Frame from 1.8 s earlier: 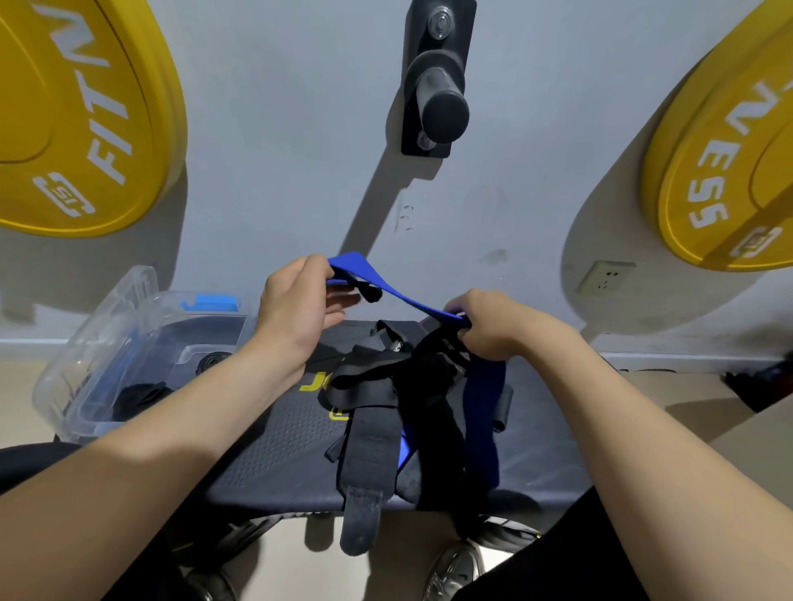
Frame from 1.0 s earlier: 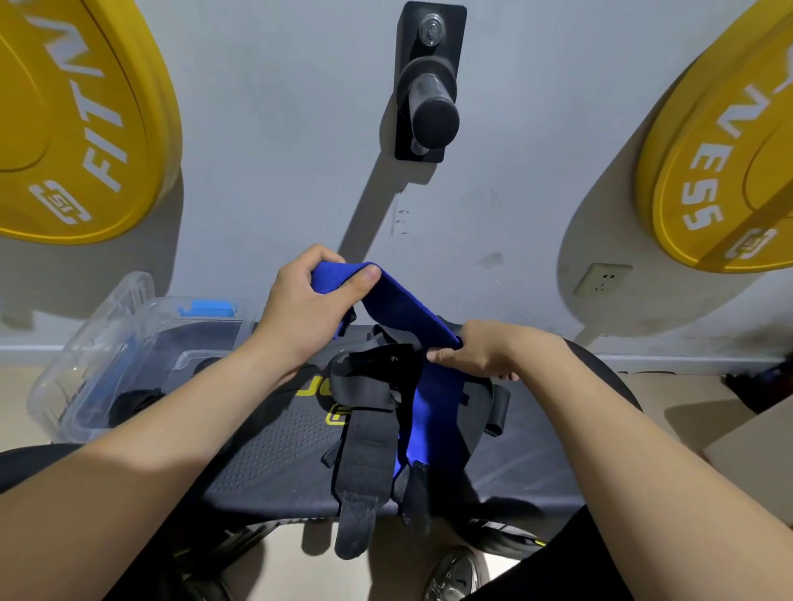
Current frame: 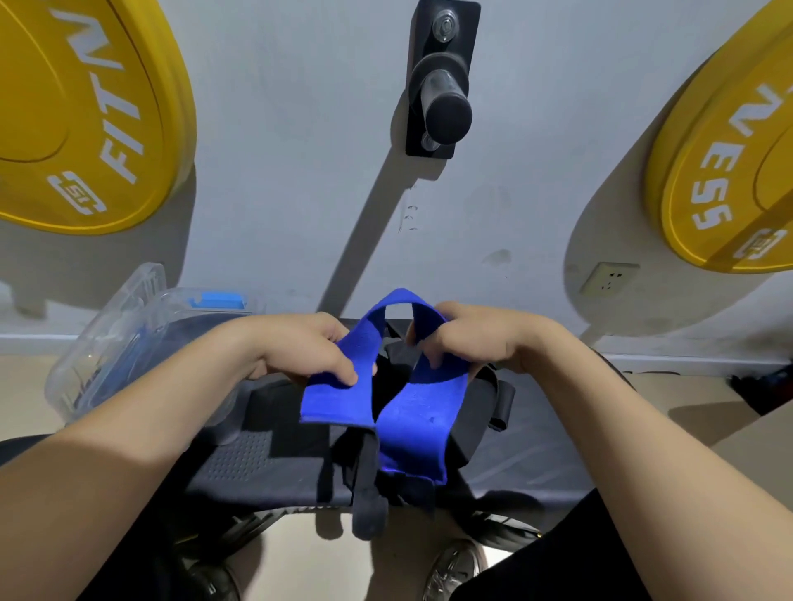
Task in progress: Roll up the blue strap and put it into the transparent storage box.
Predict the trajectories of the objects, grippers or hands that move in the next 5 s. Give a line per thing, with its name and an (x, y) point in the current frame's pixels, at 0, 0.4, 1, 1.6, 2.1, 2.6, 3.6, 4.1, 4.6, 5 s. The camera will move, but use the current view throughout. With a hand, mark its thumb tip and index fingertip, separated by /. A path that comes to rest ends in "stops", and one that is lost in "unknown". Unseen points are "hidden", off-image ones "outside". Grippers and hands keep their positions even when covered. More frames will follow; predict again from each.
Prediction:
blue wrist strap with black velcro: (403, 359) (363, 469) (341, 486) (332, 477) (334, 500) (321, 498) (324, 509) (319, 506) (294, 504) (249, 511)
blue wrist strap with black velcro: hidden hidden hidden hidden hidden hidden (405, 427) (425, 430) (417, 358) (429, 342)
left hand: (349, 377)/(362, 376) (348, 421)/(390, 383) (367, 471)/(352, 469) (330, 451)/(332, 451) (347, 485)/(349, 468) (362, 464)/(349, 457) (367, 459)/(376, 452) (395, 475)/(365, 461) (386, 434)/(384, 394) (350, 373)/(342, 397)
right hand: (433, 357)/(417, 357) (369, 448)/(390, 425) (386, 495)/(391, 459) (401, 501)/(399, 490) (381, 477)/(380, 472) (426, 416)/(417, 426) (445, 399)/(448, 396) (408, 368)/(444, 365) (435, 299)/(452, 316) (455, 282)/(474, 297)

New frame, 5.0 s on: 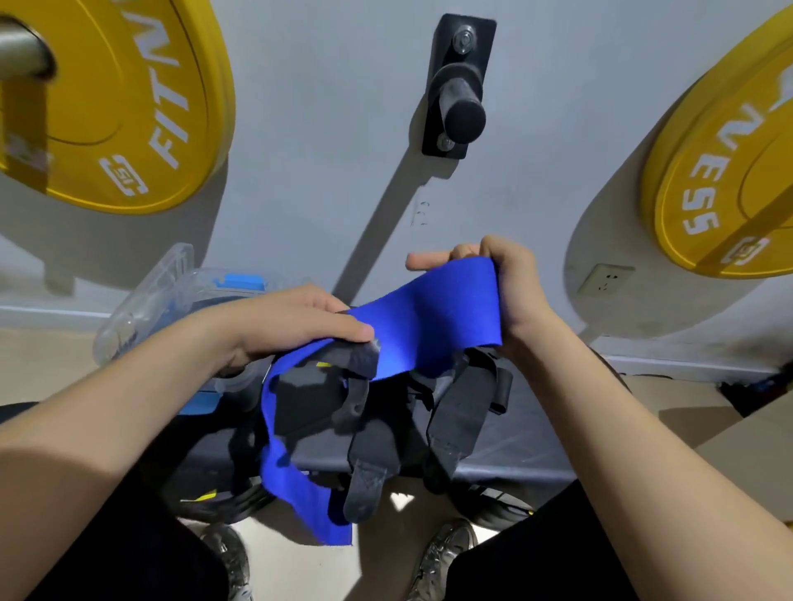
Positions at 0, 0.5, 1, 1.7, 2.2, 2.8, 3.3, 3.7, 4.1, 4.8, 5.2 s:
blue wrist strap with black velcro: (283, 446) (239, 434) (229, 445) (233, 403) (212, 442) (252, 423) (258, 439) (265, 441) (256, 440) (259, 437) (260, 433)
blue wrist strap with black velcro: (440, 316) (411, 334) (399, 342) (375, 373) (375, 348) (389, 341) (395, 355) (395, 374) (427, 390) (429, 377) (412, 376)
left hand: (372, 336)/(363, 359) (322, 325)/(306, 332) (328, 332)/(303, 356) (287, 247)/(292, 281) (317, 350)/(330, 298) (307, 234)/(292, 302) (339, 255)/(302, 320) (379, 302)/(330, 313) (366, 355)/(356, 339) (364, 327)/(356, 330) (367, 342)/(331, 321)
right hand: (465, 263)/(482, 275) (416, 235)/(427, 304) (372, 278)/(378, 295) (370, 322)/(369, 334) (370, 291)/(358, 295) (394, 292)/(394, 293) (352, 296)/(369, 328) (379, 333)/(369, 337) (368, 333)/(386, 349) (388, 306)/(370, 315) (385, 309)/(364, 317)

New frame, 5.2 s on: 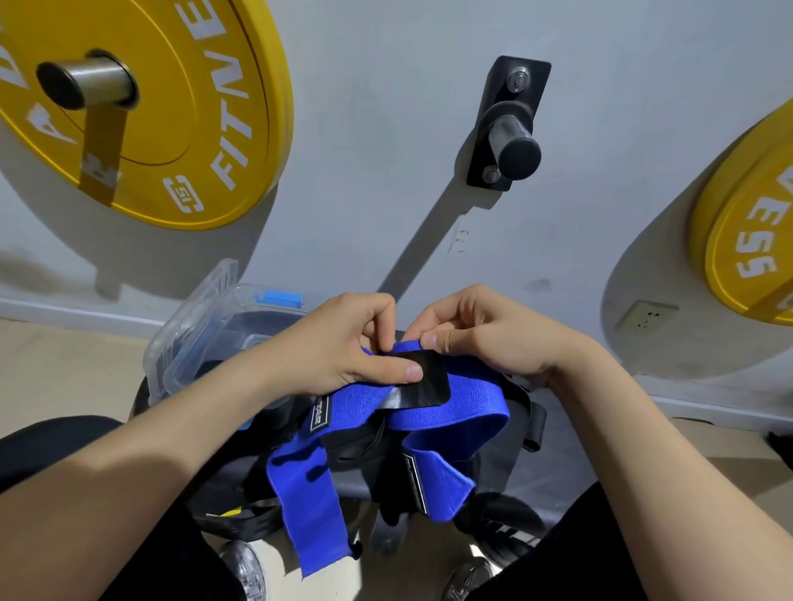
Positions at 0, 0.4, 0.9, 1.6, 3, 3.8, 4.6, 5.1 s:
blue wrist strap with black velcro: (307, 461) (312, 461) (313, 472) (338, 471) (442, 382) (369, 383) (341, 346) (370, 355)
blue wrist strap with black velcro: (458, 411) (460, 411) (461, 422) (453, 429) outside (318, 587) (295, 525) (332, 533)
left hand: (416, 374)/(381, 350) (413, 368)/(399, 355) (403, 418)/(396, 402) (407, 377)/(403, 372) (342, 371)/(354, 367) (324, 361)/(334, 372) (360, 272)/(371, 242) (365, 269)/(380, 252)
right hand: (432, 340)/(412, 348) (411, 361)/(419, 363) (417, 389)/(426, 387) (416, 388)/(414, 363) (469, 337)/(443, 351) (374, 322)/(359, 321) (379, 269)/(382, 249) (396, 261)/(386, 245)

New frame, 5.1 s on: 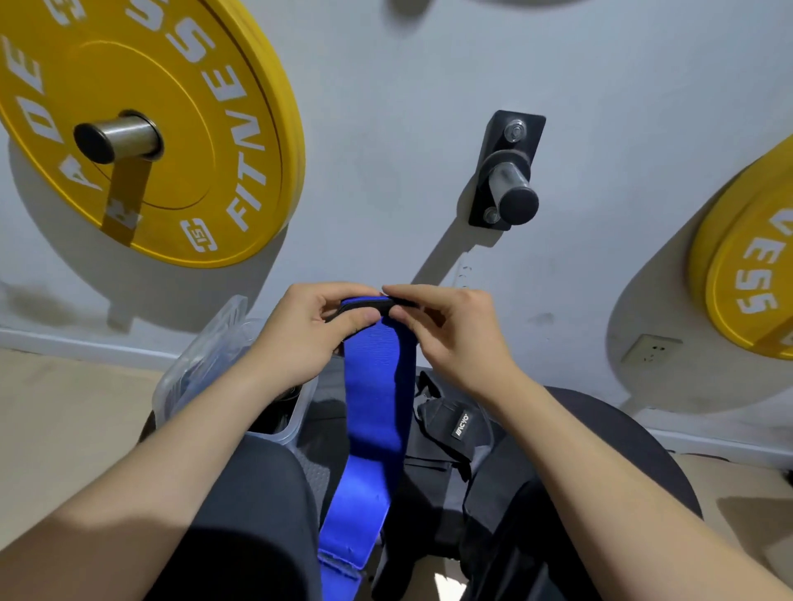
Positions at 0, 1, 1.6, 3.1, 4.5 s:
blue wrist strap with black velcro: (375, 397) (378, 392) (375, 391) (341, 378) (377, 381)
blue wrist strap with black velcro: (337, 585) (331, 552) (325, 560) (284, 552) (361, 562)
left hand: (371, 311)/(385, 295) (391, 303)/(377, 321) (388, 317)/(380, 323) (347, 339)/(332, 328) (390, 305)/(399, 323)
right hand: (401, 304)/(392, 289) (400, 323)/(405, 319) (394, 328)/(403, 326) (355, 320)/(357, 315) (402, 331)/(402, 315)

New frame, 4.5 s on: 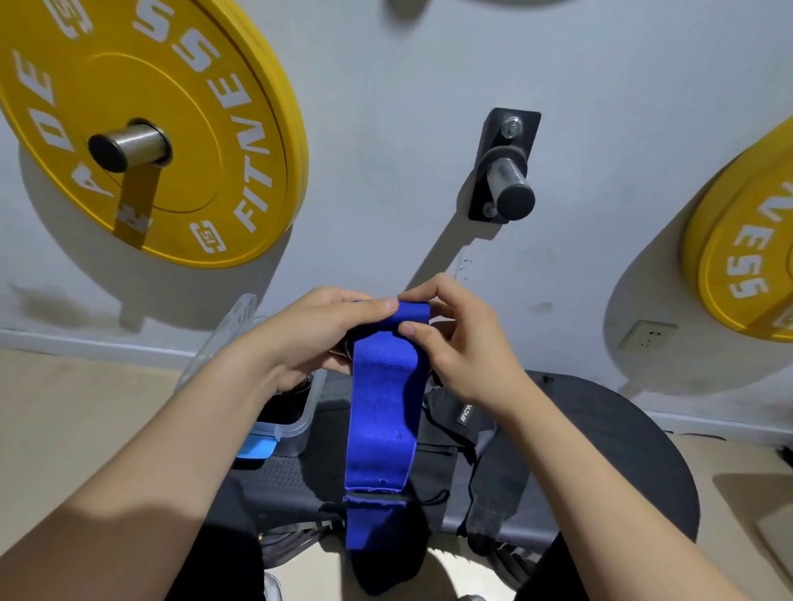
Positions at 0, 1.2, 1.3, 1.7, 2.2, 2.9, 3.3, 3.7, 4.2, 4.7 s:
blue wrist strap with black velcro: (387, 372) (367, 344) (366, 344) (364, 327) (359, 328) (345, 284) (359, 293) (361, 296) (363, 298) (359, 270)
blue wrist strap with black velcro: (378, 535) (366, 475) (362, 479) (353, 470) (353, 468) (349, 436) (360, 420) (362, 418) (387, 386) (361, 407)
left hand: (397, 301)/(406, 318) (372, 274)/(376, 302) (370, 280)/(376, 313) (369, 269)/(374, 282) (375, 270)/(381, 303) (364, 285)/(350, 257) (366, 316)/(365, 282) (370, 322)/(378, 265) (364, 274)/(375, 308) (369, 290)/(349, 253)
right hand: (408, 325)/(408, 310) (375, 310)/(378, 288) (379, 301)/(380, 288) (386, 299)/(378, 280) (375, 317)/(370, 286) (356, 342)/(346, 325) (368, 327)/(360, 321) (385, 275)/(356, 293) (380, 295)/(375, 272) (369, 306)/(367, 298)

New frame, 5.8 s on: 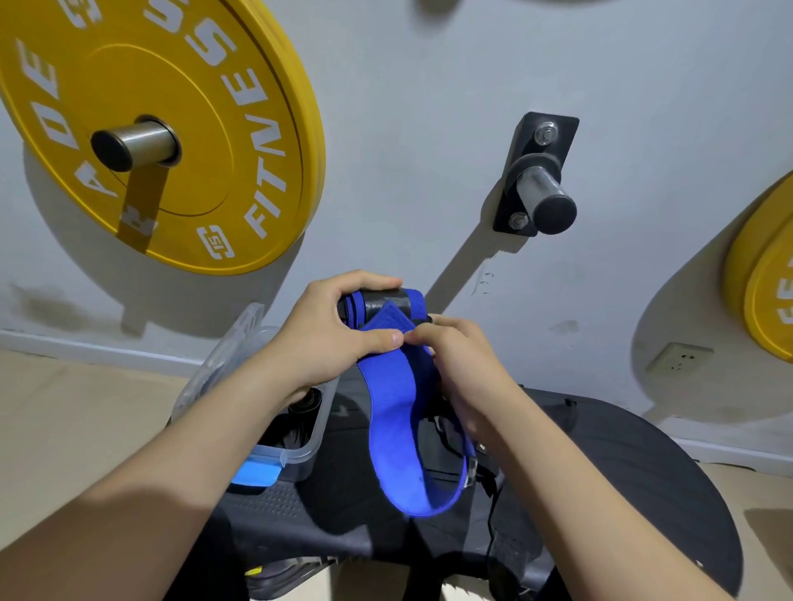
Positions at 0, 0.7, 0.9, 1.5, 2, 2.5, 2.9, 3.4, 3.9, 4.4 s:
blue wrist strap with black velcro: (382, 306) (385, 303) (387, 315) (403, 294) (425, 273) hidden hidden hidden hidden hidden
blue wrist strap with black velcro: (403, 440) (406, 418) (397, 414) (401, 380) (427, 336) (410, 319) (435, 320) (434, 361) (403, 311) (406, 304)
left hand: (399, 338)/(401, 286) (390, 304)/(398, 280) (391, 319)/(408, 278) (404, 303)/(417, 254) (418, 285)/(432, 236) (418, 286)/(423, 243) (372, 304)/(389, 315) (434, 355)/(445, 346) (402, 280)/(412, 281) (378, 281)/(373, 251)
right hand: (408, 344)/(404, 342) (399, 321)/(418, 306) (403, 363)/(404, 329) (426, 369)/(397, 364) (449, 343)/(424, 337) (442, 309)/(464, 300) (560, 264)/(556, 277) (479, 287)/(519, 228) (436, 283)/(420, 305) (409, 275)/(416, 289)

